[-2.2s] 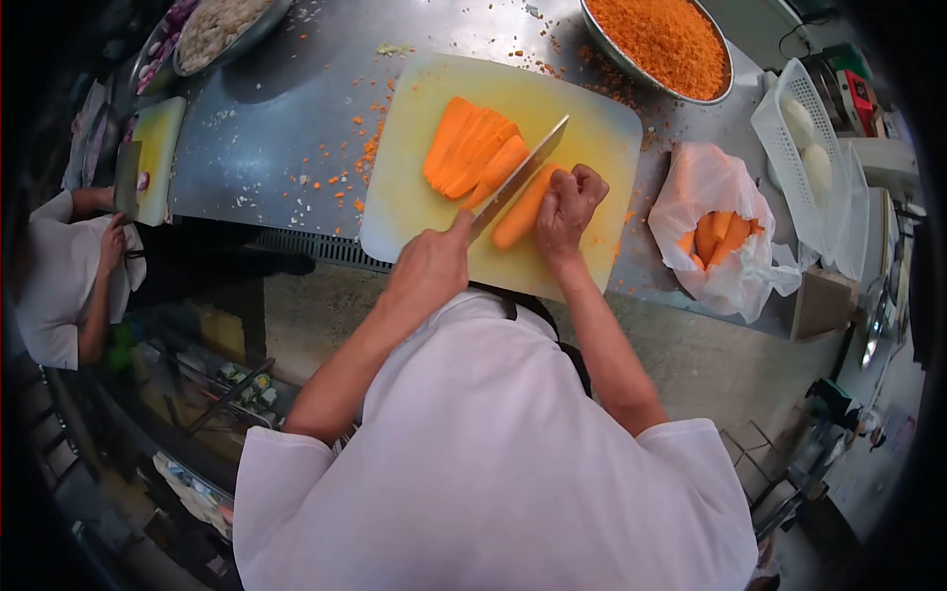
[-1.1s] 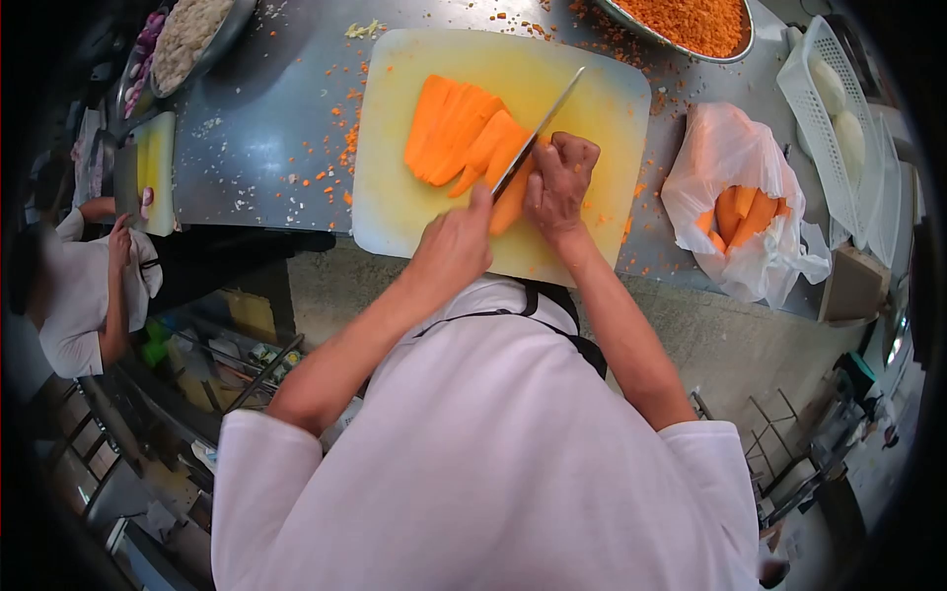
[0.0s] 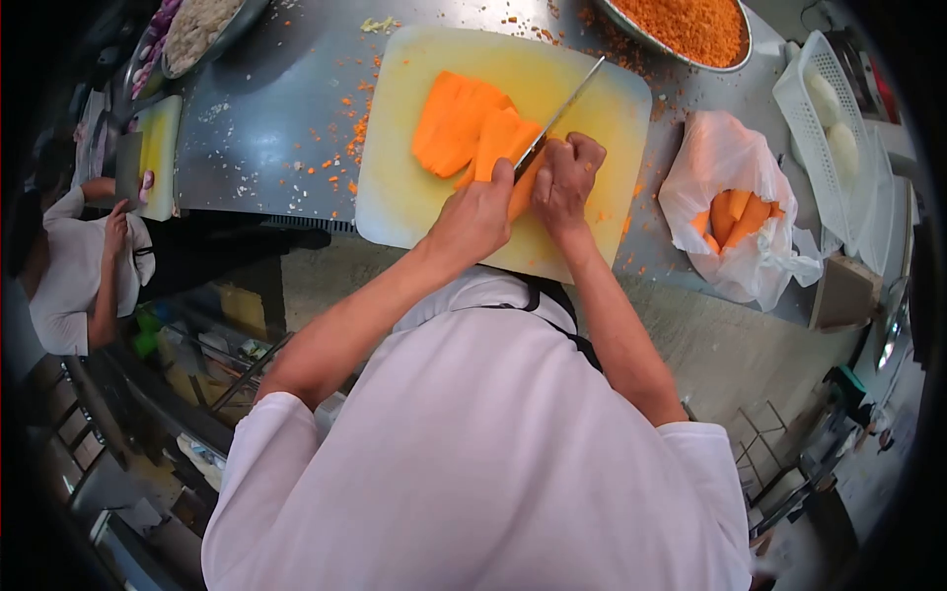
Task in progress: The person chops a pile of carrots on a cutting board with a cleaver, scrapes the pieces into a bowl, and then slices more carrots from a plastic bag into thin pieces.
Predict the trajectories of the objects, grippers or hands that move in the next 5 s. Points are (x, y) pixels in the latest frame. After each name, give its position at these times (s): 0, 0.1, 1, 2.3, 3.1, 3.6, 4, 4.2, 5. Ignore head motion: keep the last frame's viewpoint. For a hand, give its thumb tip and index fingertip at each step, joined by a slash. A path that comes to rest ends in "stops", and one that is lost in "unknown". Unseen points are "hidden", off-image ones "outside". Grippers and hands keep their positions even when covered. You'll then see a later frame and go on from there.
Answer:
steel cleaver: (556, 120) (543, 131) (528, 156) (555, 142) (567, 147) (551, 157) (549, 161) (566, 154) (578, 137)
left hand: (499, 195)/(497, 179) (486, 202)/(482, 189) (441, 246)/(447, 226) (472, 223)/(477, 201) (493, 216)/(497, 198) (475, 235)/(480, 212) (459, 248)/(463, 229) (485, 232)/(493, 210) (507, 201)/(508, 185)
right hand: (544, 160)/(545, 143) (545, 157)/(560, 139) (552, 156)/(551, 147) (551, 171)/(549, 157) (554, 173)/(553, 160) (554, 170)/(555, 162) (558, 178)/(555, 164) (558, 179)/(554, 164) (563, 185)/(560, 172)

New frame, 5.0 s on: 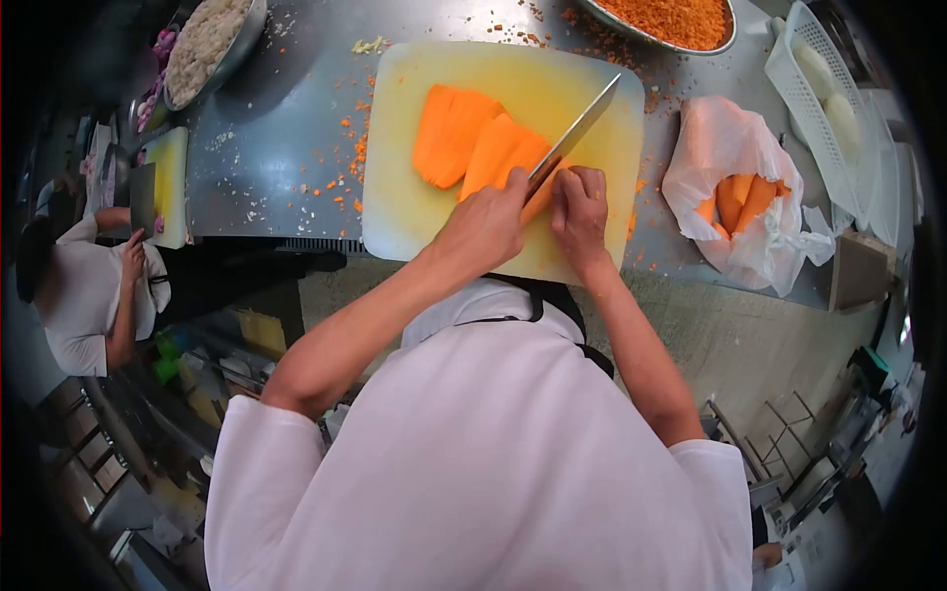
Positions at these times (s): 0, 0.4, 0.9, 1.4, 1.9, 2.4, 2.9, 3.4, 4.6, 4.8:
steel cleaver: (571, 136) (557, 165) (545, 180) (550, 180) (571, 158) (587, 147) (574, 173) (505, 163) (381, 79) (386, 80)
thick peeled carrot: (539, 194) (534, 205) (532, 206) (538, 206) (535, 199) (535, 176) (527, 179) (523, 191) (498, 177) (501, 180)
left hand: (508, 207)/(506, 190) (485, 255)/(487, 234) (470, 275)/(474, 249) (472, 273)/(475, 253) (492, 243)/(494, 225) (517, 222)/(522, 198) (491, 259)/(495, 240) (427, 237)/(428, 213) (348, 132)/(337, 138) (354, 133)/(343, 137)
right hand: (563, 186)/(558, 173) (563, 186)/(557, 170) (567, 186)/(563, 176) (566, 183)/(563, 173) (570, 187)/(566, 171) (573, 186)/(571, 171) (577, 187)/(577, 177) (581, 169)/(579, 162) (515, 146)/(489, 114) (533, 150)/(503, 126)

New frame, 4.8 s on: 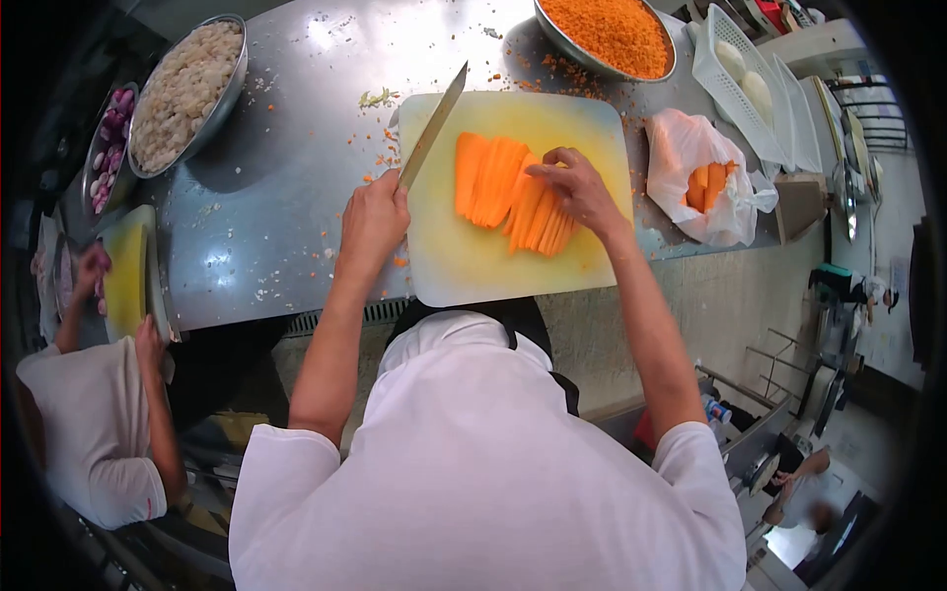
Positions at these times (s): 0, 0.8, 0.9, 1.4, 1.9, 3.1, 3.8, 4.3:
steel cleaver: (432, 129) (448, 128) (447, 128) (440, 129) (447, 142) (442, 177) (427, 165) (412, 144)
thick peeled carrot: (540, 211) (542, 207) (541, 205) (537, 208) (539, 206) (536, 210) (538, 202) (534, 183)
stack of carrot slices: (490, 179) (490, 179) (490, 179) (490, 179) (490, 179) (490, 179) (485, 178) (469, 165)
left hand: (403, 183)/(389, 189) (411, 182)/(402, 186) (412, 184)/(402, 191) (412, 185)/(403, 186) (444, 207)/(441, 227) (446, 245)/(439, 265) (418, 231)/(413, 251) (396, 207)/(391, 229)
right hand: (560, 182)/(536, 164) (556, 199)/(565, 155) (560, 193)/(576, 152) (566, 190)/(571, 157) (574, 196)/(576, 163) (569, 204)/(573, 167) (511, 214)/(508, 169) (472, 182)/(478, 137)

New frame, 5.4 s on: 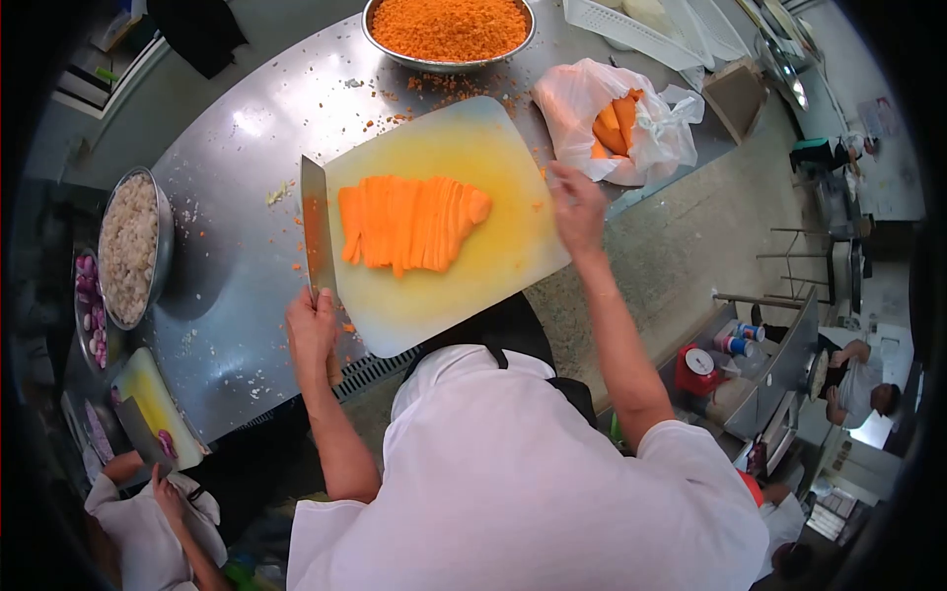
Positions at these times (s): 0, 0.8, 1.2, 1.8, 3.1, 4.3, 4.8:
steel cleaver: (317, 225) (322, 224) (320, 219) (326, 222) (498, 207) (501, 224) (501, 220)
tapered peeled carrot: hidden (598, 137) (644, 201) (503, 235) (506, 246) stops
left hand: (325, 285)/(329, 298) (339, 283)/(345, 301) (333, 279)/(338, 297) (329, 284)/(334, 307) (482, 293)/(475, 278) (494, 330)/(485, 305) (494, 327)/(486, 305)
right hand: (557, 181)/(555, 162) (599, 115)/(593, 117) (661, 177)/(644, 155) (513, 214)/(522, 188) (516, 211)/(508, 200) stops

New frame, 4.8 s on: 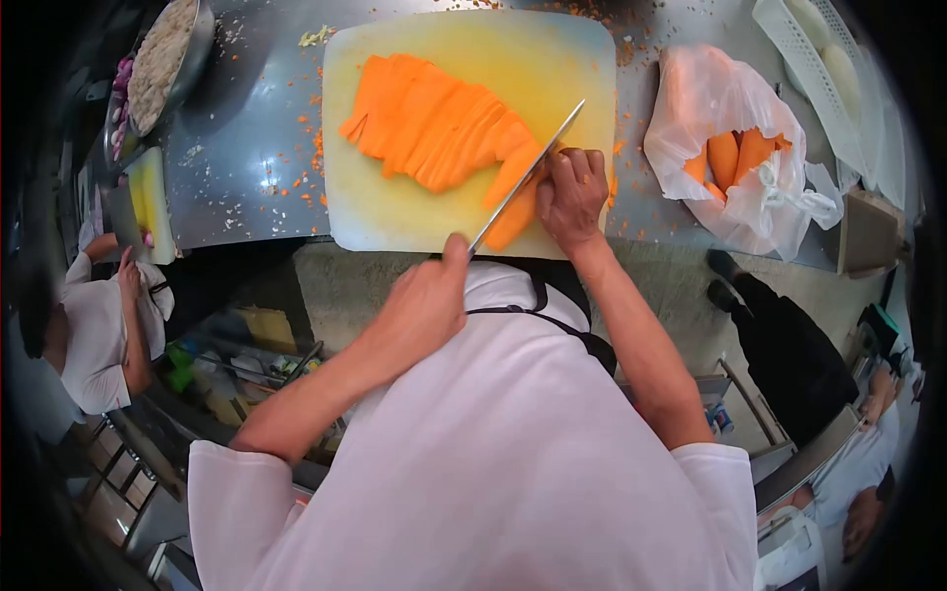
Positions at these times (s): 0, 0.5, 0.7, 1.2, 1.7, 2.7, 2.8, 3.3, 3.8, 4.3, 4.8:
steel cleaver: (527, 174) (546, 152) (561, 127) (518, 143) (535, 167) (573, 128) (565, 134) (557, 145) (554, 149) (564, 141) (578, 137)
tapered peeled carrot: (516, 208) (521, 205) (531, 196) (533, 198) (522, 201) (529, 195) (527, 196) (520, 204) (521, 204) (529, 198) (535, 195)
left hand: (446, 286)/(450, 259) (477, 251)/(474, 233) (500, 205)/(495, 190) (462, 223)/(454, 206) (446, 272)/(453, 244) (483, 222)/(492, 194) (483, 216)/(494, 186) (474, 235)/(484, 206) (478, 240)/(475, 221) (496, 215)/(490, 198) (495, 218)/(501, 195)
right hand: (552, 174)/(552, 162) (550, 176)/(551, 163) (550, 169)/(552, 154) (564, 160)/(588, 145) (553, 175)/(549, 161) stops

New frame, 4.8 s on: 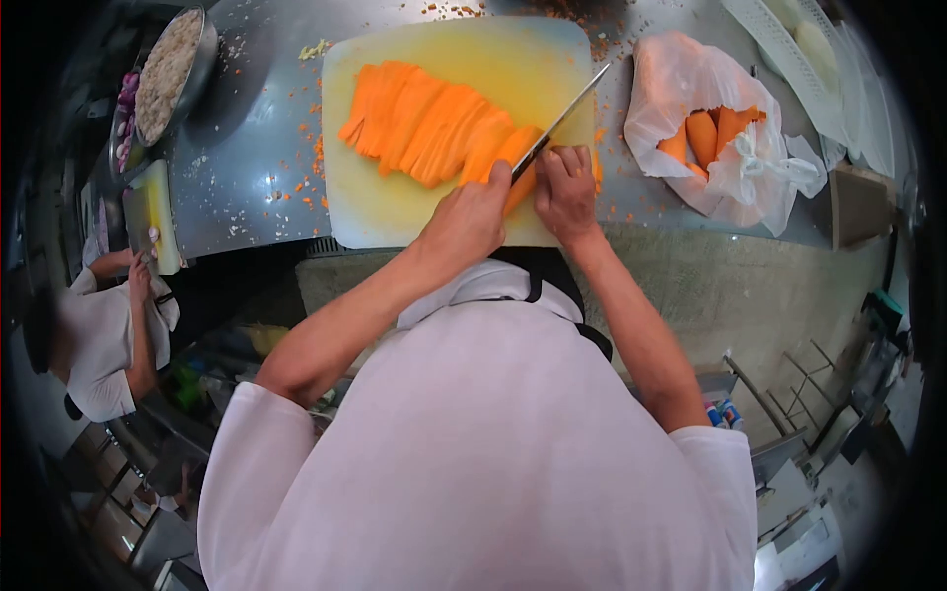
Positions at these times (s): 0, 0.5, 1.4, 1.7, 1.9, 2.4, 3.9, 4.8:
steel cleaver: (558, 124) (561, 121) (520, 174) (564, 123) (539, 155) (565, 126) (572, 127) (559, 153)
tapered peeled carrot: (522, 183) (522, 183) (513, 193) (525, 181) (514, 196) (526, 178) (517, 165) (512, 171)
left hand: (485, 206)/(490, 183) (491, 204)/(495, 180) (440, 273)/(445, 250) (508, 198)/(500, 185) (460, 251)/(463, 229) (503, 197)/(501, 181) (503, 214)/(506, 187) (489, 233)/(488, 214)
right hand: (544, 164)/(539, 153) (545, 168)/(541, 157) (552, 171)/(544, 155) (550, 168)/(545, 157) (554, 171)/(547, 154) (552, 162)/(550, 153) (554, 177)/(549, 164) (564, 174)/(558, 163)

